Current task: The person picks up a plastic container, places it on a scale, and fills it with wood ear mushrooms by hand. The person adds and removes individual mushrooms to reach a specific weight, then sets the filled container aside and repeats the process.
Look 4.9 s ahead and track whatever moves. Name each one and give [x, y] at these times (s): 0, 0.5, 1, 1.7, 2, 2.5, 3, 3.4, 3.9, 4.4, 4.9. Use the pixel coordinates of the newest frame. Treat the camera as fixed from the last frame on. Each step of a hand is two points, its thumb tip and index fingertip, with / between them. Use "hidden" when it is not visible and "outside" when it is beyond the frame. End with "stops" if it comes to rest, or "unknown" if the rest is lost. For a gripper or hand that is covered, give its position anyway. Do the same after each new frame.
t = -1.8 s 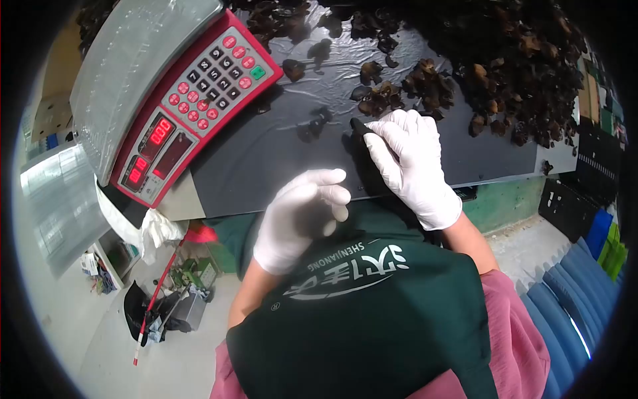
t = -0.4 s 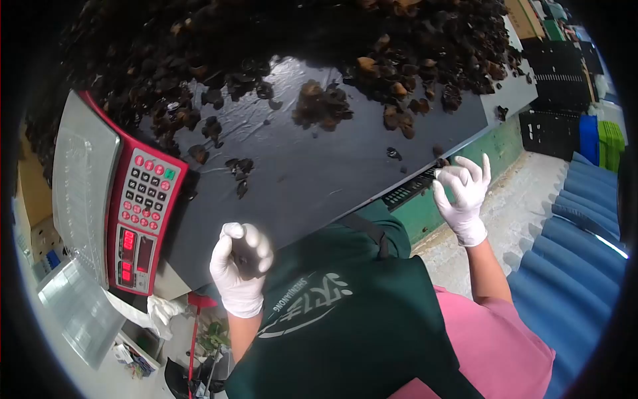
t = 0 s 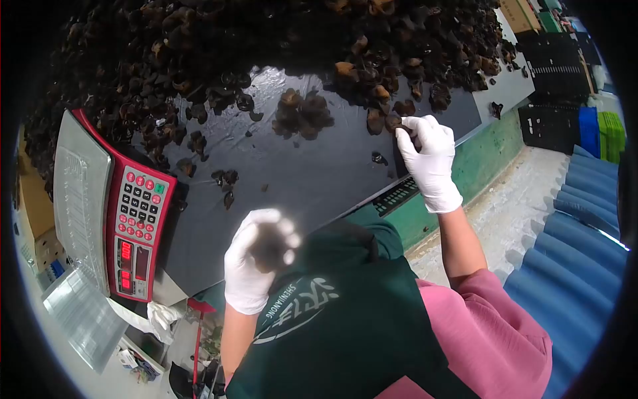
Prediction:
handful of wood ear mushrooms: [267, 246] [304, 227] [294, 230] [293, 228] [287, 221] [300, 232] [300, 236] [302, 234] [318, 254] [276, 228] [273, 226]
dark wood ear mushroom: hidden hidden hidden hidden hidden hidden hidden hidden [266, 121] [273, 168] hidden
left hand: [248, 220]/[272, 217] [290, 190]/[321, 188] [271, 198]/[304, 191] [257, 196]/[301, 189] [239, 191]/[281, 173] [265, 198]/[311, 187] [262, 205]/[307, 195] [265, 205]/[307, 195] [287, 234]/[330, 228] [232, 219]/[257, 198] [222, 215]/[253, 192]
right hand: [394, 136]/[402, 123] [377, 129]/[377, 117] [328, 122]/[330, 124] [317, 132]/[312, 116] [310, 178]/[303, 167] [320, 181]/[311, 178] [293, 133]/[294, 123] [293, 133]/[285, 113] [287, 175]/[283, 163] [279, 189]/[265, 166] [272, 200]/[268, 186]

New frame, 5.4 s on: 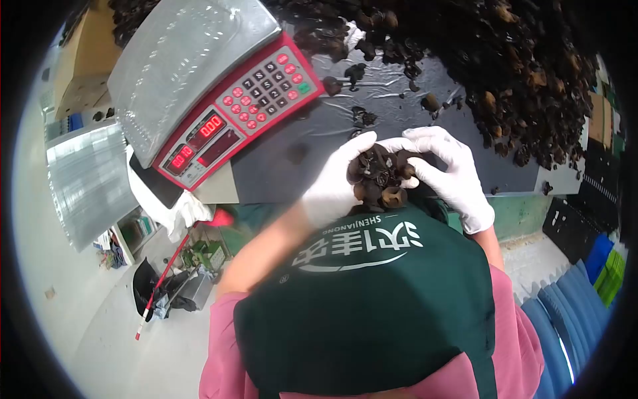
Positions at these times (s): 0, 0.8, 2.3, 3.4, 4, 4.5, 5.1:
handful of wood ear mushrooms: [380, 178] [151, 68] [157, 70] stops
left hand: [389, 144]/[414, 143] [122, 45]/[130, 34] [292, 164]/[292, 145] [348, 148]/[356, 133] [351, 143]/[331, 101] [364, 156]/[335, 103] [331, 178]/[305, 140]
right hand: [413, 163]/[413, 154] [446, 169]/[447, 166] [337, 152]/[353, 93] [521, 169]/[547, 160] [412, 66]/[411, 37] [438, 109]/[428, 96] [489, 176]/[494, 163]

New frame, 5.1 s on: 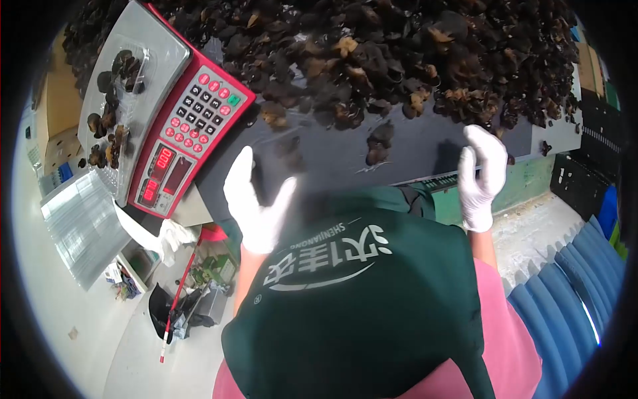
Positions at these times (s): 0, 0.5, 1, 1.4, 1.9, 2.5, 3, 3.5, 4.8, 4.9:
handful of wood ear mushrooms: hidden hidden hidden hidden [278, 194] [261, 199] [262, 194] [282, 192] [301, 183] [300, 180]
light brown wood ear mushroom: [274, 117] [274, 117] [274, 117] [274, 117] [274, 117] [272, 117] [292, 137] [294, 171] hidden hidden
brown wood ear mushroom: hidden hidden hidden hidden hidden hidden hidden [334, 118] [341, 101] [347, 104]
left hand: [289, 183]/[248, 151] [263, 199]/[227, 180] [254, 185]/[231, 160] [259, 189]/[265, 165] [245, 170]/[285, 161] [241, 178]/[268, 169] [246, 175]/[277, 163] [272, 167]/[298, 155] [279, 156]/[317, 150] [277, 156]/[317, 149]
right hand: [468, 148]/[470, 131] [428, 167]/[418, 152] [323, 171]/[310, 139] [313, 171]/[305, 163] [320, 163]/[308, 140] [284, 132]/[282, 117] [304, 139]/[296, 150] [293, 188]/[299, 178] [347, 117]/[350, 113] [351, 117]/[348, 120]

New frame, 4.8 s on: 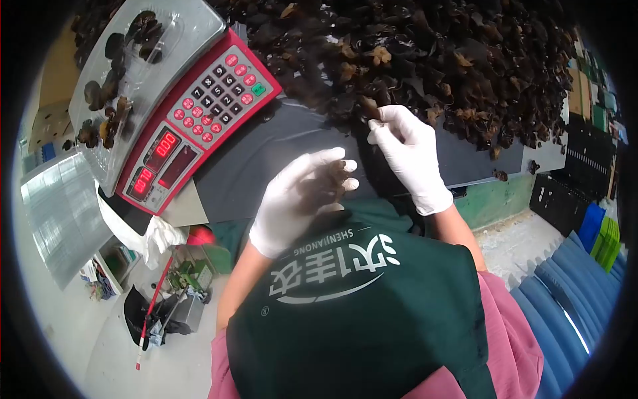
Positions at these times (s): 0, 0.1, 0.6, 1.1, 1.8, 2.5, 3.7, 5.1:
handful of wood ear mushrooms: [323, 186] [322, 183] [323, 187] [322, 185] [320, 179] [114, 42] [125, 41] hidden
dark wood ear mushroom cluster: hidden hidden [343, 119] [368, 122] [370, 206] [443, 187] hidden hidden
left hand: [302, 155]/[338, 154] [300, 154]/[337, 152] [294, 150]/[338, 153] [300, 154]/[338, 151] [303, 151]/[332, 146] [134, 48]/[117, 28] [130, 103]/[116, 79] [285, 167]/[284, 148]
right hand: [372, 124]/[373, 121] [378, 124]/[373, 127] [378, 143]/[374, 126] [366, 138]/[368, 118] [376, 210]/[356, 191] [443, 196]/[436, 175] [473, 193]/[476, 185] [312, 193]/[301, 155]

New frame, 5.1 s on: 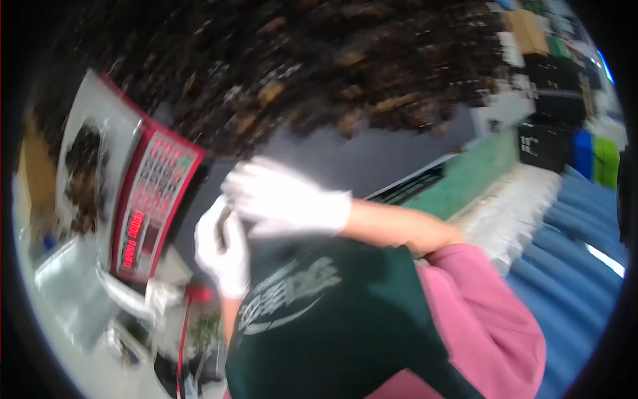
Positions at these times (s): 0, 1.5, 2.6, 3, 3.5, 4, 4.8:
brown wood ear mushroom: hidden hidden hidden [218, 219] [217, 221] [240, 238] [251, 242]
left hand: [227, 217]/[220, 202] [234, 203]/[228, 184] [223, 227]/[204, 206] [225, 231]/[187, 217] [224, 218]/[212, 213] [213, 246]/[226, 221] [260, 236]/[264, 226]
right hand: [258, 232]/[237, 204] [289, 210]/[275, 197] [377, 110]/[358, 95] [336, 162]/[317, 154] [305, 152]/[302, 145] [353, 202]/[346, 186] [321, 208]/[311, 173]

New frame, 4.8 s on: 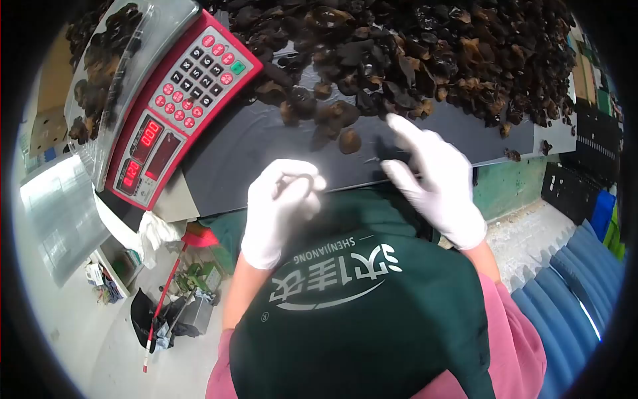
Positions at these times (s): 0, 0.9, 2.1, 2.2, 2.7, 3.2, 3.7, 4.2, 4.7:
handful of wood ear mushrooms: hidden [290, 194] [312, 173] [321, 168] [331, 132] [41, 158] hidden hidden hidden
large wood ear mushroom clump: hidden hidden [428, 71] [428, 71] [435, 58] hidden [76, 69] hidden hidden
left hand: [305, 180]/[313, 170] [282, 181]/[305, 161] [281, 145]/[321, 136] [289, 139]/[332, 132] [301, 100]/[352, 89] unknown
right hand: [390, 165]/[394, 120] [363, 136]/[367, 113] [414, 105]/[435, 78] [414, 85]/[434, 57] [437, 58]/[441, 80] unknown

